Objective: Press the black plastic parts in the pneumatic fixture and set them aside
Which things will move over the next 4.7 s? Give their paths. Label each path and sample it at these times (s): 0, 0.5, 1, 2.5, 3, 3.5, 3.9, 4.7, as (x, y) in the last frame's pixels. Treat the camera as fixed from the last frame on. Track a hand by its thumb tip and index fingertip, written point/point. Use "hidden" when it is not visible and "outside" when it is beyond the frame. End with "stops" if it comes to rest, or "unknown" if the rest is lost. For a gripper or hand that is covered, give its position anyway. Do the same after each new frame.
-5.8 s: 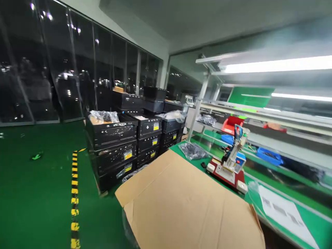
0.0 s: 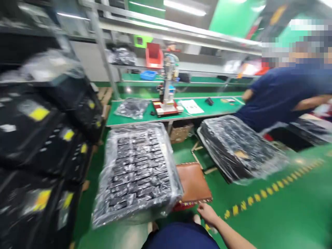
small white tissue: hidden hidden (286, 211) hidden hidden hidden hidden (270, 170)
right hand: (201, 212)/(201, 215) (234, 226)/(238, 238) (279, 193)/(273, 199) (263, 173)/(264, 168) (266, 169)/(264, 170) (260, 171)/(256, 167) (259, 168)/(255, 169) (266, 167)/(259, 168)

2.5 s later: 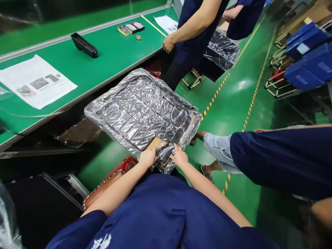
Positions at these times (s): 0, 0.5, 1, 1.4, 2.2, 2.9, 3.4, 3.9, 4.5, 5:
crumpled clear plastic film: hidden hidden hidden hidden hidden (131, 156) (133, 157) (130, 157) (135, 148) (122, 156)
small white tissue: hidden hidden hidden hidden (166, 174) (154, 159) (148, 151) (145, 148) (142, 145) (140, 142)
left hand: (158, 157)/(155, 150) (148, 149)/(148, 150) (146, 151)/(146, 153) (137, 164)/(140, 162) (154, 179)/(155, 179) (137, 163)/(135, 167) (142, 153)/(142, 150) (125, 159)/(125, 166) (135, 148)/(137, 143) (118, 157)/(119, 161)
right hand: (171, 156)/(174, 145) (173, 150)/(172, 151) (166, 160)/(164, 154) (164, 160)/(162, 160) (158, 179)/(154, 180) (143, 150)/(140, 150) (143, 150)/(142, 151) (137, 144)/(134, 141) (139, 144)/(139, 145) (131, 140)/(127, 140)

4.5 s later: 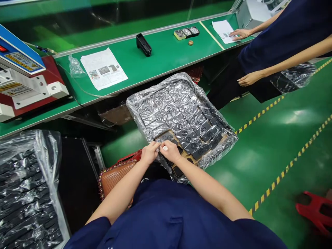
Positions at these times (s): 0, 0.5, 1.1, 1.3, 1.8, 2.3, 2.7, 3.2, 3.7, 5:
crumpled clear plastic film: (157, 149) (146, 153) (152, 146) (142, 152) (131, 129) (133, 121) (136, 122) (123, 117) (143, 118) (134, 117)
small white tissue: (165, 148) (164, 145) (163, 141) (164, 139) (159, 133) (153, 127) (160, 125) (156, 123) (152, 120) (146, 109)
left hand: (157, 149)/(160, 144) (142, 152)/(142, 157) (153, 142)/(154, 142) (142, 147)/(140, 151) (133, 127)/(131, 126) (135, 121)/(140, 116) (139, 120)/(134, 122) (121, 115)/(123, 115) (144, 118)/(148, 116) (137, 113)/(134, 117)
right hand: (162, 147)/(161, 148) (155, 139)/(152, 137) (157, 139)/(156, 140) (160, 137)/(158, 138) (153, 132)/(149, 131) (150, 122)/(148, 124) (155, 121)/(154, 122) (147, 123)/(146, 124) (148, 118)/(148, 119) (143, 108)/(143, 109)

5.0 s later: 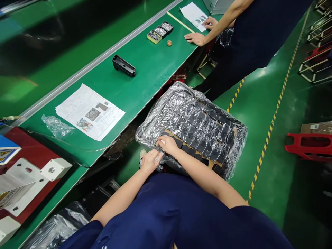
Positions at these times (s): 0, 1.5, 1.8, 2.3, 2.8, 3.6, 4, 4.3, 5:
crumpled clear plastic film: (158, 160) (148, 159) (137, 168) (137, 152) (137, 151) (171, 158) (187, 160) stops
small white tissue: (162, 142) hidden hidden (156, 134) (149, 147) hidden hidden hidden hidden
left hand: (160, 154)/(158, 159) (147, 156)/(146, 160) (136, 158)/(134, 161) (135, 141)/(135, 146) (136, 142)/(133, 139) (169, 152)/(167, 155) (184, 153)/(183, 156) (185, 154)/(184, 157) (184, 156)/(182, 159)
right hand: (159, 143)/(158, 142) (148, 138)/(149, 135) (147, 139)/(149, 138) (152, 136)/(152, 136) (145, 136)/(148, 137) (219, 168)/(218, 165) (225, 164)/(222, 163) (230, 168)/(226, 166) (222, 165)/(219, 164)

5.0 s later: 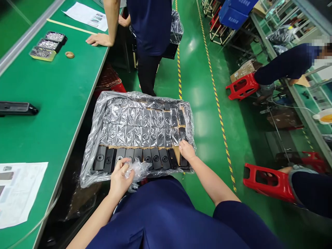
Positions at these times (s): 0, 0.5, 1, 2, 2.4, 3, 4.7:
crumpled clear plastic film: (137, 172) (153, 170) (166, 179) (132, 183) (132, 182) (144, 176) (111, 182)
left hand: (131, 168)/(130, 173) (147, 168)/(150, 167) (160, 175)/(171, 160) (125, 182)/(128, 175) (125, 183)/(127, 175) (138, 176)/(141, 167) (117, 190)/(111, 186)
right hand: (181, 146)/(179, 146) (186, 147)/(184, 147) (168, 169)/(167, 171) (166, 148)/(165, 148) (163, 147)/(162, 146) (168, 146)/(168, 148) unknown

